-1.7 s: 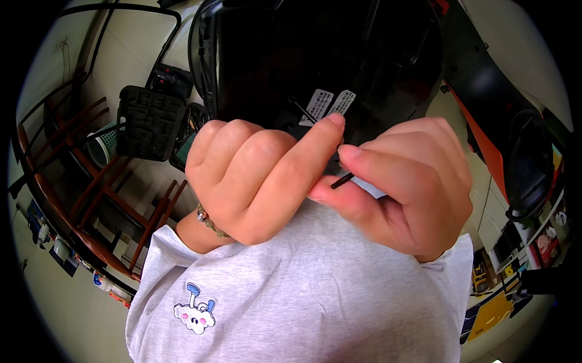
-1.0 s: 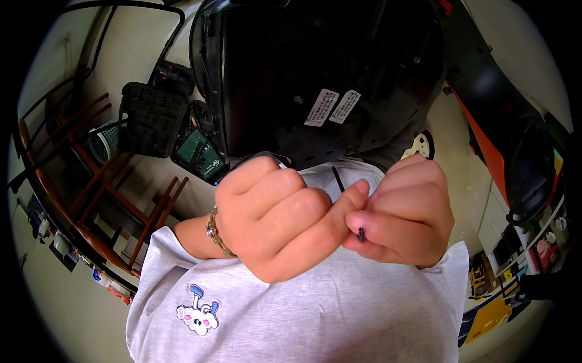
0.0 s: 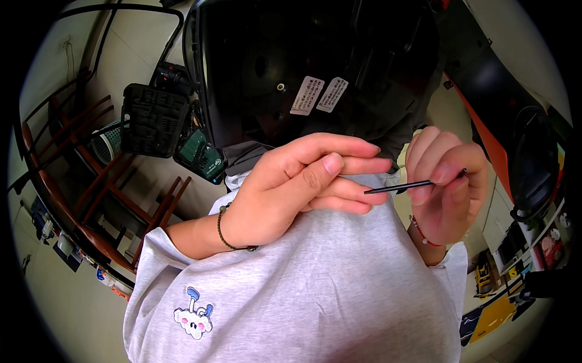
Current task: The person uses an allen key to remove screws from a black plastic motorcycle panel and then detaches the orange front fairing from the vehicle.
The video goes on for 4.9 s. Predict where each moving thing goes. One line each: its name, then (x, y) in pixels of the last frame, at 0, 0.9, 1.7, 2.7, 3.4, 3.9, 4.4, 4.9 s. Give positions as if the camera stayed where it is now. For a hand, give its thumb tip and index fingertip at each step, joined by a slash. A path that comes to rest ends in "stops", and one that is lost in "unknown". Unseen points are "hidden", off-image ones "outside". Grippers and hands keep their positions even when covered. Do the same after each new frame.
black L-shaped allen key: (415, 184) (368, 175) (376, 190) (328, 153) (318, 149) stops
left hand: (332, 151)/(368, 150) (313, 136)/(334, 156) (313, 145)/(342, 153) (279, 132)/(319, 94) (292, 139)/(339, 121) (289, 138)/(329, 136) (287, 131)/(325, 128) (294, 126)/(338, 134)
right hand: (459, 191)/(436, 174) (395, 193)/(396, 177) (374, 204)/(390, 203) (353, 166)/(351, 163) (327, 164)/(327, 156) (311, 169)/(319, 153) (331, 169)/(355, 158) (321, 187)/(328, 175)

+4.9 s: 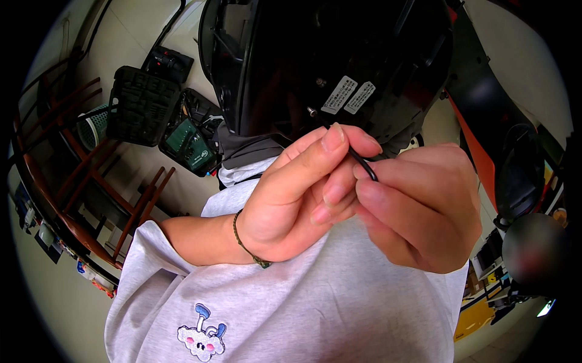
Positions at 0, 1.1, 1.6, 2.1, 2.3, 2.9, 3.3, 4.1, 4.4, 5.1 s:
black L-shaped allen key: (353, 152) (355, 149) (353, 145) (343, 153) (348, 150) (334, 162) (325, 163) (326, 161) (324, 160) (329, 156)
left hand: (324, 126)/(370, 140) (333, 138)/(390, 138) (327, 131)/(379, 147) (289, 219)/(300, 204) (298, 153)/(299, 147) (319, 142)/(325, 136) (308, 141)/(319, 132) (306, 146)/(327, 126) (312, 145)/(326, 124) (311, 147)/(326, 124)
right hand: (350, 189)/(372, 180) (365, 181)/(379, 181) (364, 180)/(387, 166) (366, 184)/(372, 171) (383, 170)/(386, 147) (345, 189)/(366, 185) (320, 207)/(351, 184) (327, 190)/(360, 172) (318, 193)/(350, 191) (333, 184)/(359, 166)

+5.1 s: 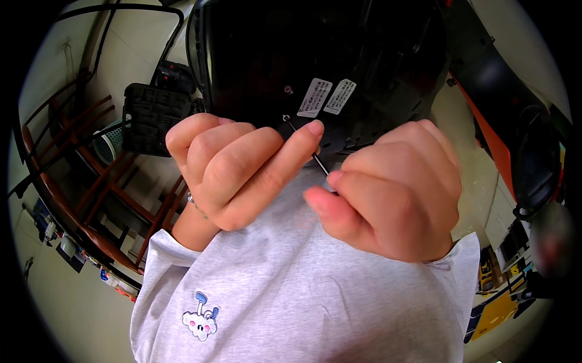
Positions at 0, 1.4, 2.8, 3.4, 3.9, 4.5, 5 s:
left hand: (303, 150)/(311, 127) (309, 148)/(317, 131) (311, 151)/(323, 133) (302, 148)/(315, 131) (305, 150)/(322, 127) (299, 150)/(316, 123) (299, 142)/(310, 127)
right hand: (321, 187)/(343, 168) (312, 194)/(338, 171) (313, 184)/(323, 159) (322, 183)/(358, 166) (331, 170)/(359, 186) (328, 189)/(325, 183) (329, 190)/(339, 183)

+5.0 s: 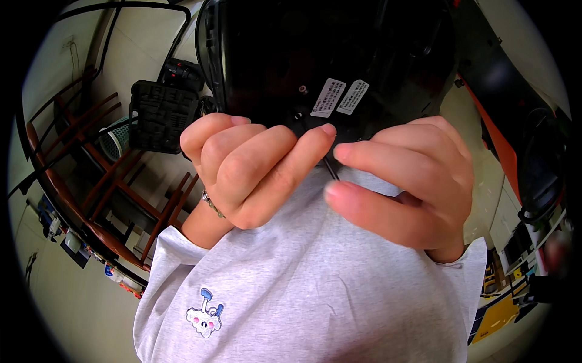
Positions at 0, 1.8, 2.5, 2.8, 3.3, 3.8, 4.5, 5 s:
black L-shaped allen key: (327, 164) (331, 157) (447, 124) (472, 117) (455, 92) (467, 132) (350, 162) (279, 197)
black plastic storage bucket panel: (326, 70) (326, 70) (326, 70) (326, 70) (310, 52) (317, 45) (322, 42) (338, 41)
small silver screw: (297, 116) (299, 118) (205, 106) stops
left hand: (309, 143)/(321, 129) (262, 154)/(277, 167) (218, 111)/(208, 87) (203, 66)/(199, 50) (211, 68)/(231, 56) (211, 60)/(237, 45) (231, 55)/(246, 45) (231, 51)/(250, 40)
right hand: (339, 192)/(350, 186) (302, 208)/(338, 178) (496, 110)/(457, 115) (498, 91)/(483, 113) (473, 73)/(456, 78) (499, 105)/(471, 103) (324, 146)/(351, 149) (269, 186)/(284, 182)

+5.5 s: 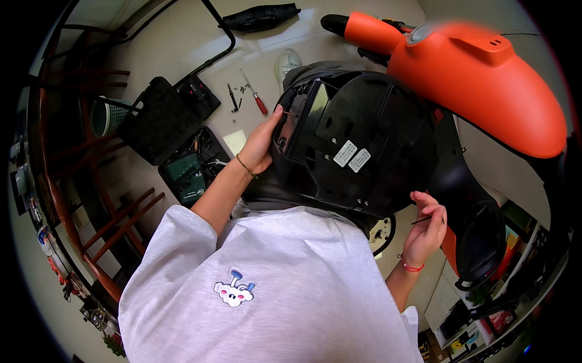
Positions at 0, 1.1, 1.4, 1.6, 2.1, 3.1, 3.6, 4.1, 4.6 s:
black L-shaped allen key: (421, 220) (403, 172) (411, 196) (405, 185) (398, 169) (386, 190) (380, 194) hidden hidden
black plastic storage bucket panel: (353, 142) (242, 15) (260, 42) (268, 45) (268, 44) (265, 30) (265, 31) (272, 27) (272, 27)
left hand: (277, 105)/(298, 113) (211, 4)/(205, 0) (252, 19)/(245, 22) (261, 24)/(255, 26) (292, 44)/(288, 29) (300, 31)/(294, 17) (297, 34)/(291, 24) (325, 62)/(330, 63) (392, 178)/(400, 179)
right hand: (445, 209)/(425, 212) (400, 164)/(383, 173) (411, 188)/(397, 193) (404, 179)/(389, 186) (397, 163)/(383, 170) (384, 184)/(367, 187) (378, 186)/(362, 189) (376, 176)/(369, 174) (385, 185)/(372, 193)

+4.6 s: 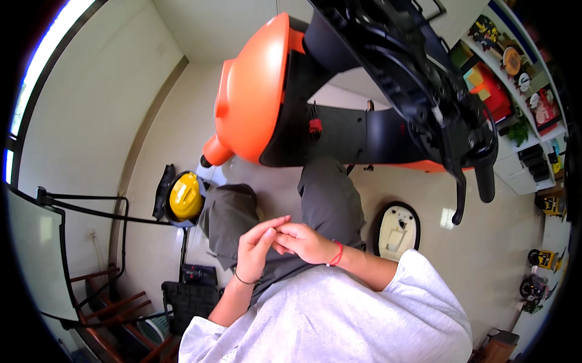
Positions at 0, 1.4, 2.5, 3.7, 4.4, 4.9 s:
black L-shaped allen key: hidden (319, 213) hidden (287, 218) (285, 252) (286, 238)
allen key set in red holder: (315, 124) (315, 124) hidden (275, 241) (263, 240) (259, 241)
left hand: (274, 230)/(285, 221) (313, 233)/(316, 234) (251, 239)/(256, 238) (264, 225)/(278, 227) (242, 232)/(260, 227) (233, 239)/(252, 227)
right hand: (276, 236)/(278, 246) (324, 216)/(318, 215) (323, 130)/(326, 132) (290, 251)/(289, 231) (300, 254)/(293, 248) (304, 228)/(289, 231)

